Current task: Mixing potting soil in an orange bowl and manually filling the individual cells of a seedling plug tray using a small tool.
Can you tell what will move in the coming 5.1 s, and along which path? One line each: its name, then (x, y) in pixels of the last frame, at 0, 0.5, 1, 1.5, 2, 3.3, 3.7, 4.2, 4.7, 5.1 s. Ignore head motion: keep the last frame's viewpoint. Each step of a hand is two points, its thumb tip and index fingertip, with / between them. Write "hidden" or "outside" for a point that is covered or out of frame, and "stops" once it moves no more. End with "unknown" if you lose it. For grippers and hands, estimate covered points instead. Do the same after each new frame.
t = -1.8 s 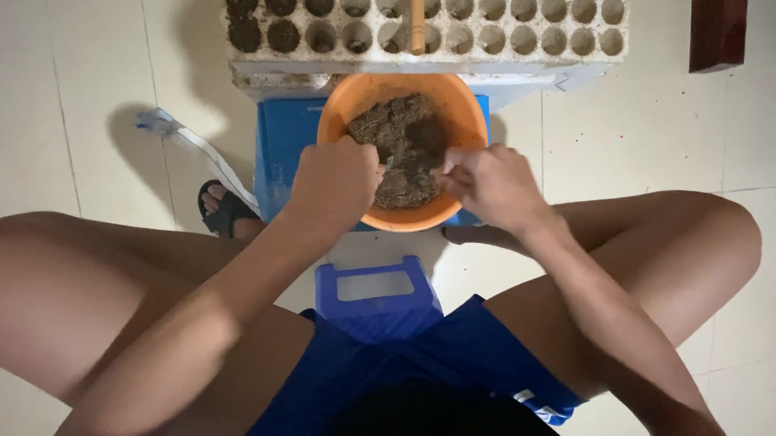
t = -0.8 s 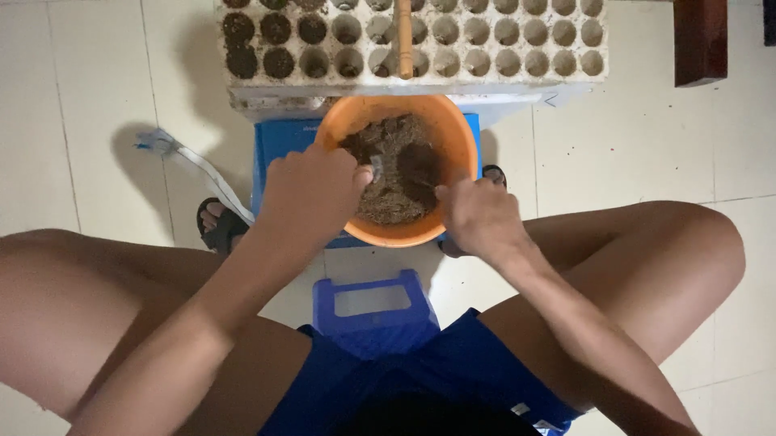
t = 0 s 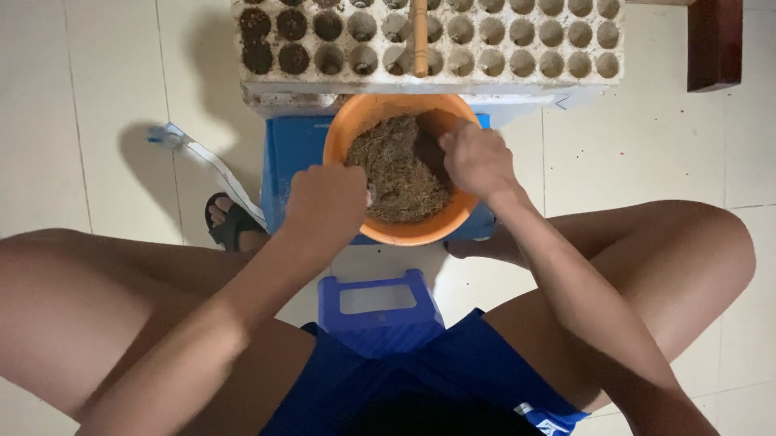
small narrow metal trowel with wooden handle: (367, 197) (369, 194) (373, 182) (376, 181) (363, 182) (337, 168) (341, 168) (346, 169) (348, 171) (353, 169)
small dark spade with wooden handle: (436, 148) (427, 183) (428, 193) (439, 189) (422, 189) (423, 171) (381, 192) (415, 171) (436, 156) (410, 165)
left hand: (355, 193)/(341, 213) (353, 198)/(340, 217) (351, 196)/(340, 218) (350, 209)/(349, 223) (326, 194)/(328, 220) (314, 178)/(307, 201) (320, 175)/(318, 199) (320, 177)/(318, 200) (324, 183)/(320, 199) (346, 166)/(345, 186)
right hand: (449, 135)/(454, 150) (434, 188)/(444, 196) (440, 211)/(441, 200) (445, 196)/(454, 203) (436, 206)/(435, 195) (435, 178)/(437, 175) (391, 202)/(397, 201) (430, 178)/(428, 176) (451, 165)/(454, 160) (422, 167)/(426, 166)

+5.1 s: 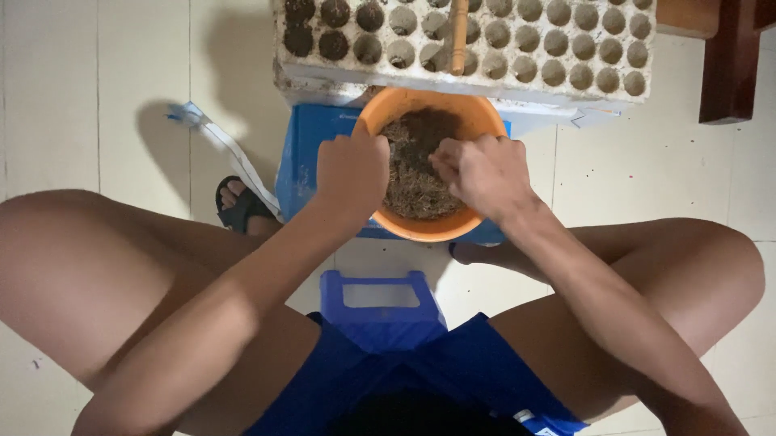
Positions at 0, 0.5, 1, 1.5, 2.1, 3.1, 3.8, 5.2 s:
small narrow metal trowel with wooden handle: (377, 158) (383, 155) (414, 166) (403, 182) (415, 160) (410, 176) (391, 189) (388, 169)
small dark spade with wooden handle: (433, 160) (485, 142) (473, 151) (463, 141) (459, 150) (487, 186) (490, 183) (526, 177)
left hand: (370, 155)/(367, 174) (357, 166)/(352, 187) (390, 171)/(384, 188) (390, 185)/(376, 197) (416, 172)/(396, 193) (386, 176)/(376, 188) (367, 188)/(360, 204) (344, 177)/(349, 199)
right hand: (445, 163)/(448, 163) (497, 154)/(495, 149) (484, 159)/(485, 157) (473, 150)/(478, 152) (472, 155)/(475, 152) (506, 180)/(508, 185) (497, 187)/(503, 190) (532, 182)/(534, 180)

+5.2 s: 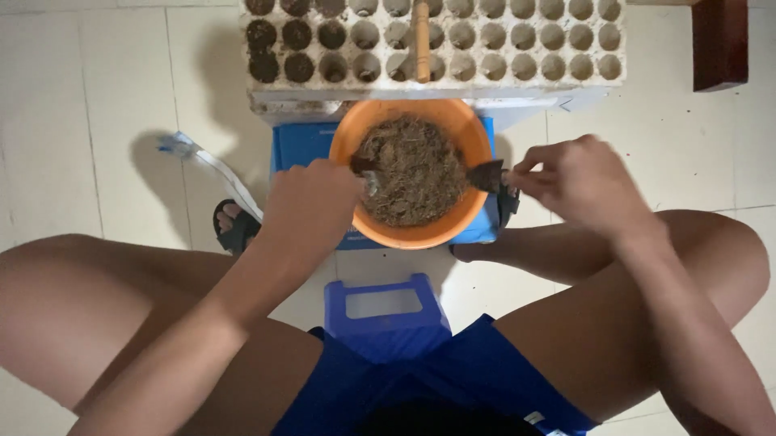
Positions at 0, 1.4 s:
small narrow metal trowel with wooden handle: (366, 183) (415, 188)
small dark spade with wooden handle: (504, 177) (473, 168)
left hand: (323, 196)/(330, 218) (392, 207)/(400, 217)
right hand: (511, 181)/(513, 179) (498, 169)/(485, 168)

